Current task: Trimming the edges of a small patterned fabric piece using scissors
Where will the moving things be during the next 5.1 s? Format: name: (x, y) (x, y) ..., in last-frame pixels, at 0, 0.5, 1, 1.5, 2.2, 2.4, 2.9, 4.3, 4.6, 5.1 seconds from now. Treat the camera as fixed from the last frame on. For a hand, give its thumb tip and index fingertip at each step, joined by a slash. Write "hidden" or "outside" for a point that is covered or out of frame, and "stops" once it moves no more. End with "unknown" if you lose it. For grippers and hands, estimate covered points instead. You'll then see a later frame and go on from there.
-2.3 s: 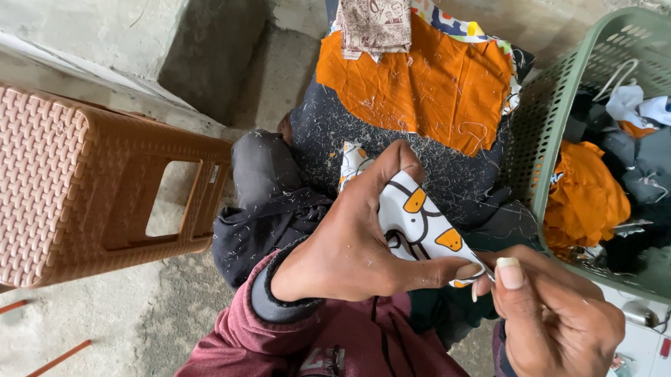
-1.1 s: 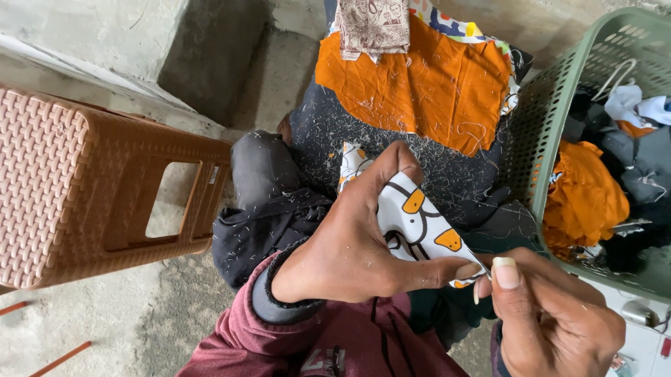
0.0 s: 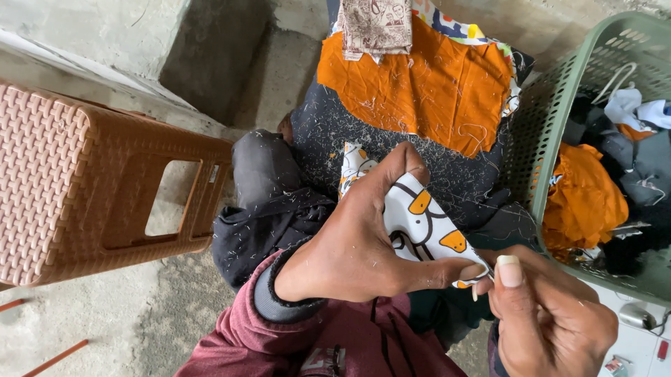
small metal thread snips: (491, 275) (487, 279) (486, 281) (485, 282) (500, 267) (510, 278) (544, 275) (489, 272) stops
left hand: (472, 275)/(414, 204) (477, 276)/(427, 206) (476, 275)/(429, 203) (474, 276)/(426, 204) (477, 275)/(421, 200) (477, 271)/(419, 200) (454, 243)/(409, 211) (468, 271)/(417, 220) (469, 271)/(412, 219) (472, 275)/(414, 218)
right hand: (508, 256)/(492, 298) (504, 256)/(498, 308) (501, 255)/(494, 306) (501, 253)/(489, 297) (519, 279)/(490, 290) (465, 276)/(474, 268) (504, 259)/(507, 275) (506, 262)/(506, 306) (506, 260)/(492, 287) (505, 257)/(504, 297)

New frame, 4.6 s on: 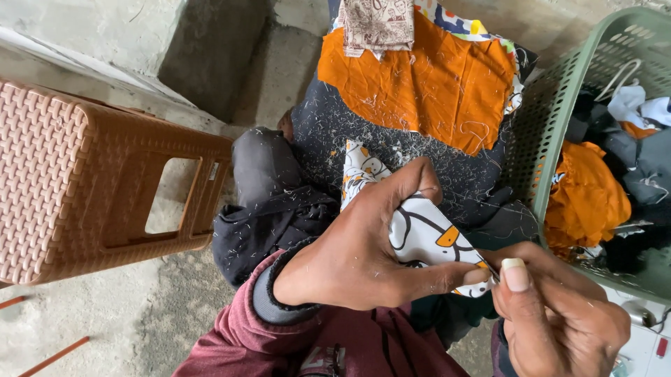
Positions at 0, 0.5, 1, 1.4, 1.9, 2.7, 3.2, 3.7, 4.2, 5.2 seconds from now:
small metal thread snips: (493, 273) (495, 278) (496, 279) (495, 278) (494, 278) (551, 285) (523, 289) (494, 276) (491, 278) (494, 284)
left hand: (475, 275)/(416, 221) (478, 279)/(419, 220) (477, 281)/(420, 221) (477, 283)/(420, 220) (475, 281)/(419, 222) (448, 245)/(396, 212) (463, 265)/(397, 202) (470, 283)/(411, 214) stops
right hand: (511, 262)/(496, 289) (510, 259)/(508, 299) (512, 257)/(511, 319) (509, 256)/(502, 316) (502, 258)/(492, 301) (510, 270)/(514, 279) (493, 276)/(492, 277) (514, 265)/(477, 273) (509, 265)/(494, 302) (508, 263)/(497, 305)

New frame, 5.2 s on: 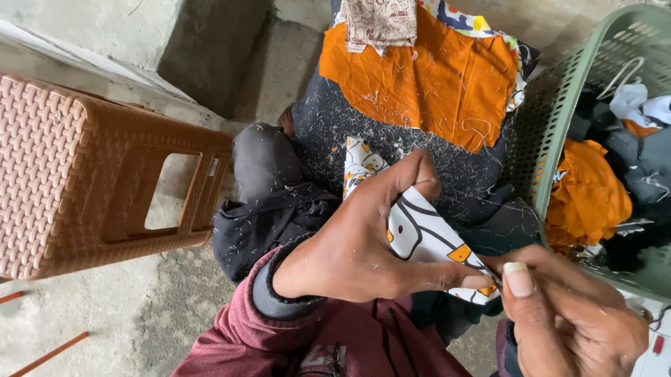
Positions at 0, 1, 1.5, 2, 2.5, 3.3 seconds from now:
white duck-print fabric piece: (424, 232) (416, 210) (422, 218) (427, 229) (428, 215) (431, 232)
small metal thread snips: (498, 282) (551, 282) (568, 267) (577, 278) (568, 274) (521, 272)
left hand: (476, 283)/(413, 206) (453, 219)/(388, 198) (456, 224)/(456, 232) (478, 237)/(451, 244) (451, 217)/(443, 221) (483, 278)/(437, 234)
right hand: (513, 261)/(501, 303) (507, 265)/(506, 279) (527, 256)/(529, 266) (536, 259)/(533, 274) (527, 257)/(530, 265) (544, 270)/(501, 245)

